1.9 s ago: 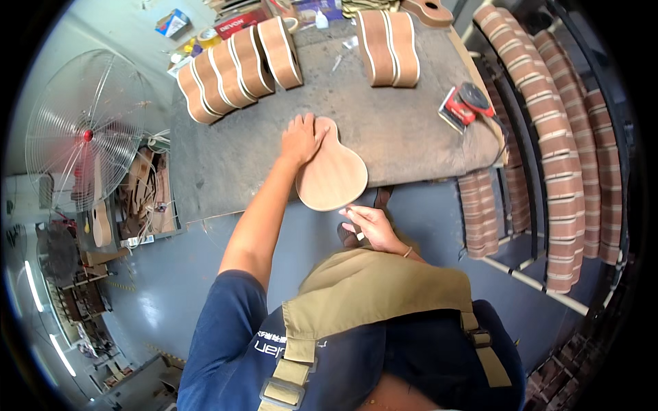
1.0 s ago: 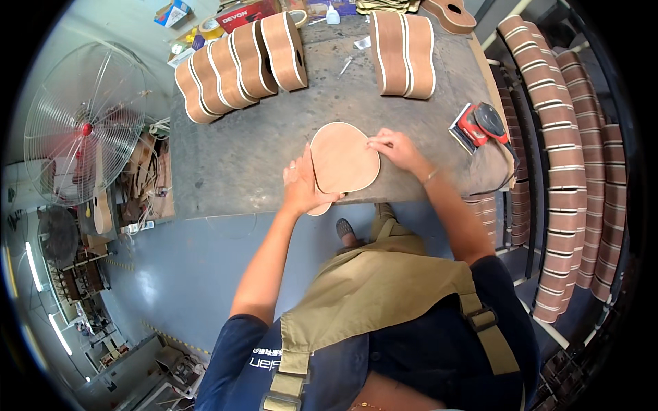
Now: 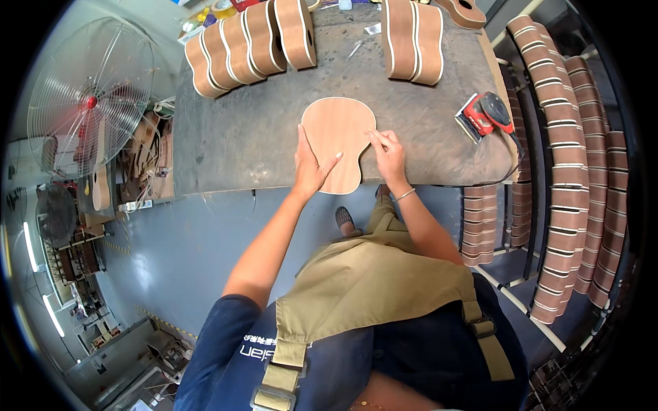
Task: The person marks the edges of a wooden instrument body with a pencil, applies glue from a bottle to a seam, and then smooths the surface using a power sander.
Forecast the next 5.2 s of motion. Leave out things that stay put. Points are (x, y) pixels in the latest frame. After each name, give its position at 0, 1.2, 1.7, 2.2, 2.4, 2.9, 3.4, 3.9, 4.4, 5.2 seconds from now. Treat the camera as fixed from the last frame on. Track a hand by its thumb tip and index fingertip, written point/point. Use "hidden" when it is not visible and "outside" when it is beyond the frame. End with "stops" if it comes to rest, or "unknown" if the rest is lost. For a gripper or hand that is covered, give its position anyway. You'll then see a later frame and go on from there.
wooden ukulele body with white binding: (337, 143) (342, 136) (336, 162) (333, 165) (333, 164) (333, 160) (326, 156) (329, 160) (329, 155) (333, 160)
small metal scraper blade: (369, 134) (423, 192) (399, 144) (341, 113) (355, 124) (373, 175) (370, 140) (346, 118) (366, 169) (370, 150)
left hand: (341, 156)/(298, 126) (335, 184)/(341, 157) (334, 136)/(322, 113) (334, 140)/(324, 114) (334, 139)/(323, 113) (332, 134)/(322, 111) (309, 153)/(304, 127) (312, 157)/(305, 143) (310, 153)/(302, 137) (338, 169)/(325, 131)
right hand: (369, 137)/(366, 131) (414, 196)/(421, 189) (400, 147)/(395, 142) (340, 116)/(334, 114) (352, 127)/(347, 122) (373, 180)/(368, 174) (364, 144)/(358, 142) (344, 124)/(339, 124) (368, 170)/(364, 165) (369, 154)/(366, 148)

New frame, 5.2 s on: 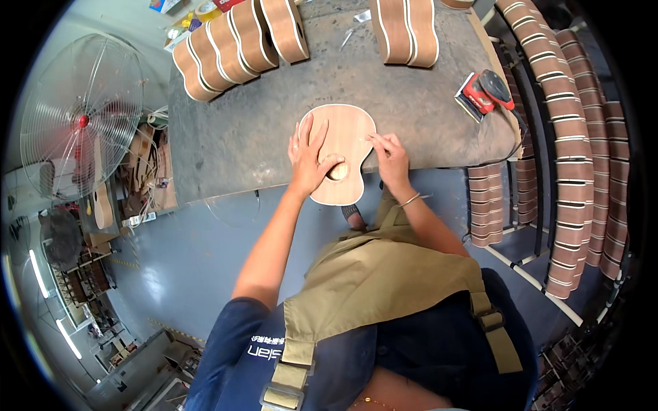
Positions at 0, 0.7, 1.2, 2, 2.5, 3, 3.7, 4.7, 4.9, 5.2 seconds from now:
wooden ukulele body with white binding: (337, 151) (337, 147) (340, 146) (340, 149) (340, 150) (341, 151) (341, 151) (362, 140) stops
small metal scraper blade: (373, 138) (337, 218) (389, 198) (364, 114) (356, 157) (354, 183) (363, 185) (402, 152) (404, 163) (402, 176)
right hand: (372, 142)/(369, 136) (347, 216)/(341, 214) (387, 197)/(390, 197) (377, 119)/(359, 112) (368, 165)/(352, 153) (371, 186)/(354, 180) (373, 190)/(356, 184) (409, 156)/(399, 146) (412, 172)/(401, 160) (407, 184)/(397, 172)

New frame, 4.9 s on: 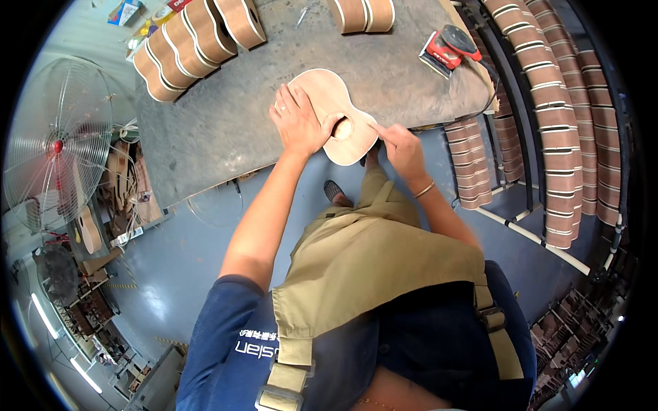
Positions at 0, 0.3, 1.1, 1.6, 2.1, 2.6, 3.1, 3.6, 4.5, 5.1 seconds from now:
small metal scraper blade: (375, 127) (376, 141) (369, 112) (364, 159) (372, 133) (404, 116) (358, 81) (368, 106) (338, 179) (360, 93)
left hand: (339, 115)/(294, 87) (337, 114)/(293, 86) (336, 114)/(295, 85) (335, 111)/(290, 87) (333, 118)/(304, 80) (339, 100)/(321, 96) (337, 95)/(314, 99) (337, 95)/(315, 98) (331, 90)/(309, 90) (340, 98)/(339, 85)
right hand: (385, 135)/(372, 125) (381, 148)/(370, 137) (374, 114)/(367, 109) (370, 163)/(367, 158) (379, 136)/(375, 128) (406, 120)/(401, 114) (364, 83)/(353, 79) (375, 114)/(362, 101) (352, 184)/(338, 175) (372, 97)/(360, 91)

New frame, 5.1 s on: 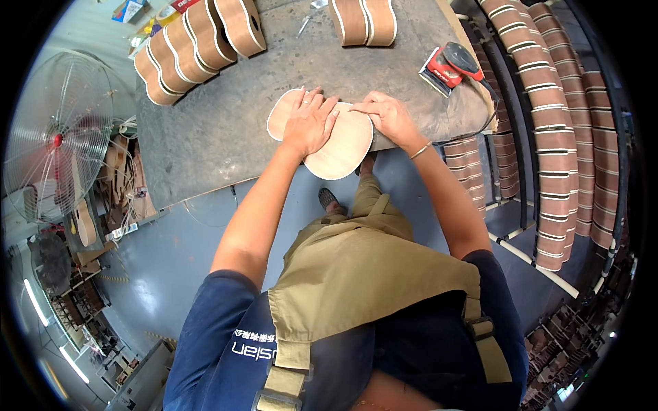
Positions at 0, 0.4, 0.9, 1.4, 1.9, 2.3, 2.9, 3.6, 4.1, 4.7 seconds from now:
wooden ukulele body with white binding: (323, 133) (323, 134) (323, 133) (323, 134) (322, 133) (322, 134) (320, 131) (312, 150) (135, 143) (139, 84)
small metal scraper blade: (356, 109) (361, 152) (362, 151) (364, 151) (393, 148) (385, 147) (385, 133) (393, 125) (378, 133) (392, 139)
left hand: (335, 113)/(335, 99) (335, 112)/(328, 104) (335, 110)/(325, 105) (335, 109)/(326, 105) (340, 113)/(326, 104) (368, 128)/(366, 111) (299, 165)/(275, 144) (285, 138)/(270, 126) (143, 157)/(131, 174) (163, 87)/(143, 108)
right hand: (368, 114)/(356, 106) (370, 160)/(357, 151) (368, 163)/(357, 149) (370, 164)/(360, 150) (390, 151)/(388, 147) (373, 146)/(376, 145) (367, 129)/(374, 128) (380, 120)/(381, 124) (365, 134)/(370, 133) (388, 137)/(383, 138)

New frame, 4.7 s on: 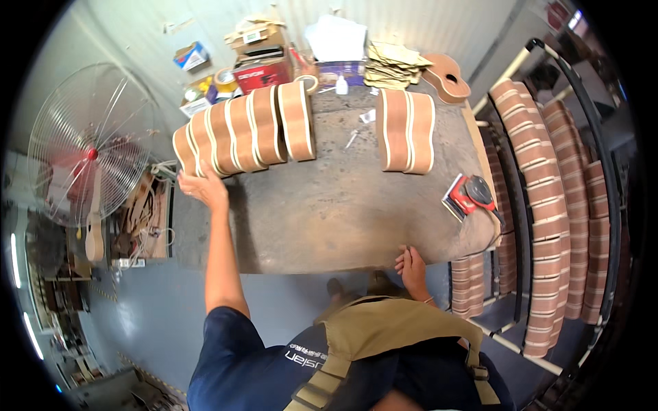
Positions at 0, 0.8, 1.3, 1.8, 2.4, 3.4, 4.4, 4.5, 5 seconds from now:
wooden ukulele body with white binding: (393, 130) (372, 126) (335, 251) (344, 277) (342, 262) stops
small metal scraper blade: (408, 254) (429, 253) (391, 234) (356, 261) (335, 227) (331, 249) (346, 225) (346, 222) (348, 264)
left hand: (211, 162)/(187, 172) (386, 142)/(359, 135) (341, 282)/(316, 258) (344, 301)/(327, 261) (325, 229)/(326, 226) (314, 255)/(323, 252) (332, 229)/(336, 228) (335, 221)/(337, 221) (331, 265)/(333, 266)
right hand: (405, 252)/(400, 251) (430, 256)/(423, 256) (390, 245)/(383, 236) (364, 265)/(355, 258) (339, 230)/(338, 227) (345, 252)/(338, 249) (357, 225)/(353, 223) (356, 216)/(354, 213) (365, 267)/(353, 261)

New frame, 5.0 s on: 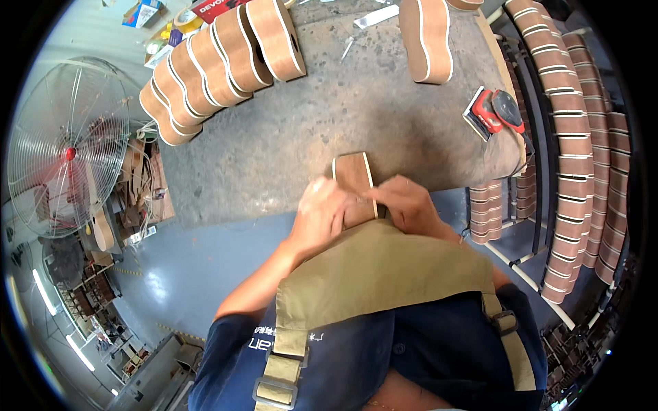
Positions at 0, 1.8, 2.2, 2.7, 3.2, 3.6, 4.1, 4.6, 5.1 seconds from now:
small metal scraper blade: (362, 195) (350, 172) (341, 182) (356, 224) (355, 178) (352, 156) (366, 216) (361, 186) (372, 221)
left hand: (342, 199)/(345, 199) (333, 179)/(333, 176) (322, 186)/(326, 187) (344, 231)/(347, 227) (338, 185)/(338, 185) (336, 162)/(334, 161) (352, 227)/(356, 222) (346, 196)/(348, 193) (346, 229)/(351, 222)
right hand: (383, 198)/(367, 192) (372, 177)/(364, 168) (364, 181)/(348, 179) (385, 221)/(366, 219) (387, 178)/(371, 175) (382, 162)/(365, 155) (386, 223)/(375, 218) (389, 184)/(377, 181) (389, 235)/(381, 222)

